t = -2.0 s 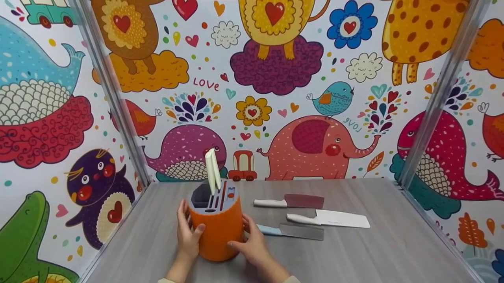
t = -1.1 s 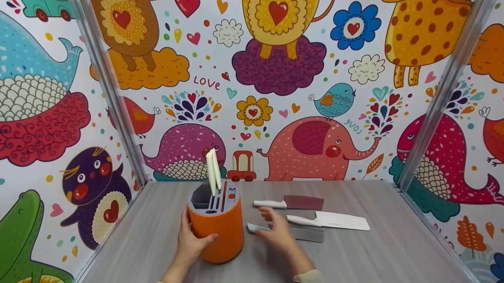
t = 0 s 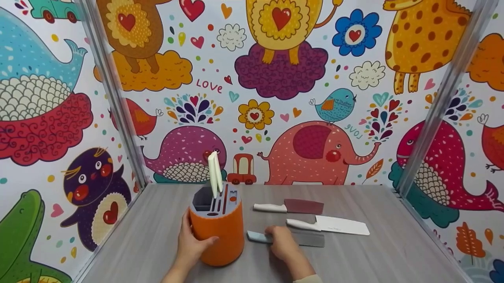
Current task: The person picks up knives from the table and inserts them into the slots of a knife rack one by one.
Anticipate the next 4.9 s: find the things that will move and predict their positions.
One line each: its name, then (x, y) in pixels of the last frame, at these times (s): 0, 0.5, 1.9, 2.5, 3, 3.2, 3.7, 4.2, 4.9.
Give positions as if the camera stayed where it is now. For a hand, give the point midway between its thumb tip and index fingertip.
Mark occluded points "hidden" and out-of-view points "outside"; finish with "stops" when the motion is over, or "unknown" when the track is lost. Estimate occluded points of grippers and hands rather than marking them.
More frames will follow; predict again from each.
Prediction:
knife with light blue handle: (290, 238) hidden (273, 231) (272, 229) (267, 229) (264, 229) (260, 228) (252, 226) (227, 210)
left hand: (205, 219) (204, 219) (202, 211) (244, 204) (261, 209) (262, 210) (261, 212) (256, 209) (222, 195)

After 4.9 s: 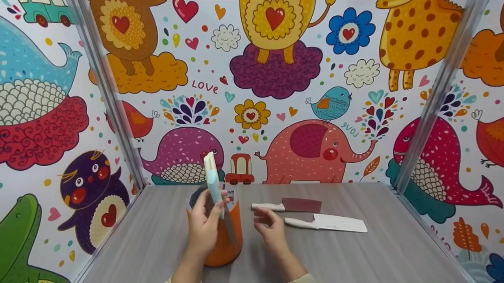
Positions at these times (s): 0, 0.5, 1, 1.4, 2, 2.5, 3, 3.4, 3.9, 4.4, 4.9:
knife with light blue handle: (224, 211) (202, 208) (188, 185) (186, 186) (196, 179) (196, 171) (201, 167) (205, 177) (207, 185) stops
left hand: (219, 195) (185, 195) (175, 176) (174, 176) (190, 169) (192, 159) (200, 150) (204, 164) (209, 178) (209, 182) (210, 186)
right hand: (253, 220) (233, 230) (232, 231) unknown

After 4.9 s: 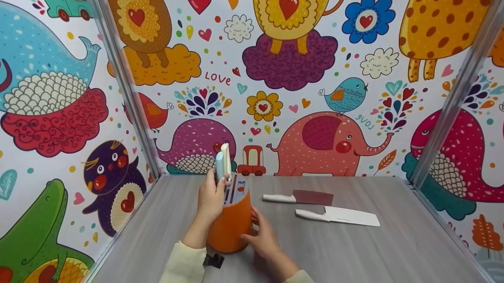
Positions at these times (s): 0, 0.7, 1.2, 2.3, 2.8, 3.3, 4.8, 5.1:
all-white cleaver: (338, 215) (338, 215) (338, 215) (338, 215) (338, 215) (337, 215) (327, 218) (316, 216)
left hand: (222, 176) (214, 178) (211, 200) (216, 208) stops
right hand: (245, 223) (244, 223) (245, 224) (254, 222) (298, 216) (309, 217) (300, 214) (303, 201)

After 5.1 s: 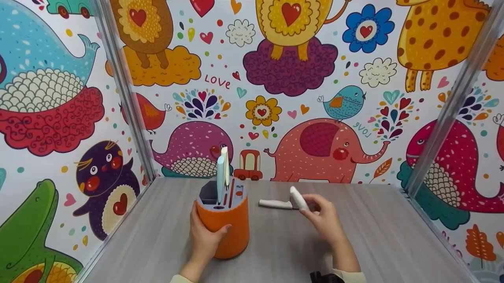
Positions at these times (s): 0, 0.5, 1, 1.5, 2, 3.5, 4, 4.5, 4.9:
all-white cleaver: (313, 222) (303, 216) (292, 220) (276, 224) (253, 241) (241, 236) (231, 203) (227, 168) (217, 160)
right hand: (300, 208) (307, 199) (293, 201) (276, 208) (251, 219) (255, 223) (240, 224) stops

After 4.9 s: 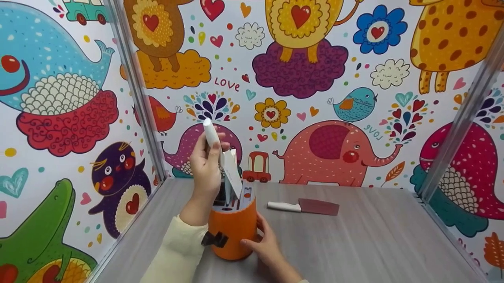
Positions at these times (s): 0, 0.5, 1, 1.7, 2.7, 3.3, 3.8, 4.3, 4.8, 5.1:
all-white cleaver: (226, 162) (233, 175) (241, 183) stops
steel cleaver with white handle: (303, 207) (303, 207) (303, 207) (303, 207) (303, 207) (303, 207) (303, 207) (303, 205) (304, 219) (304, 229)
left hand: (218, 138) (234, 154) (246, 171) (242, 175) (212, 208) (219, 214) (220, 217) stops
right hand: (247, 227) (247, 227) (247, 228) (248, 227) (248, 228) (264, 228) (284, 222) (286, 219) (290, 228) (290, 233)

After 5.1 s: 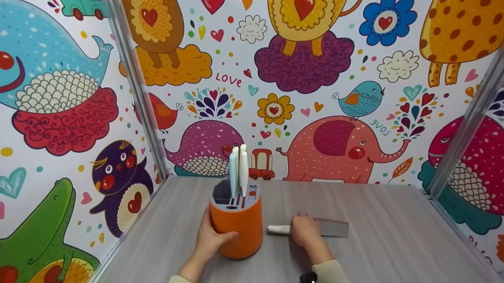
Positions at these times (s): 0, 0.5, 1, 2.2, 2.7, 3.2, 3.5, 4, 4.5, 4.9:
steel cleaver with white handle: (310, 229) (307, 231) (304, 225) (289, 229) (274, 230) (269, 228) (266, 226) (258, 224) (247, 224) (243, 222)
left hand: (226, 216) (225, 217) (225, 217) (258, 206) (275, 206) (276, 208) (272, 205) (263, 200) (251, 197) (246, 197)
right hand: (295, 231) (291, 234) (295, 217) (283, 215) (269, 218) (266, 218) (269, 216) (278, 209) (260, 225) (255, 226)

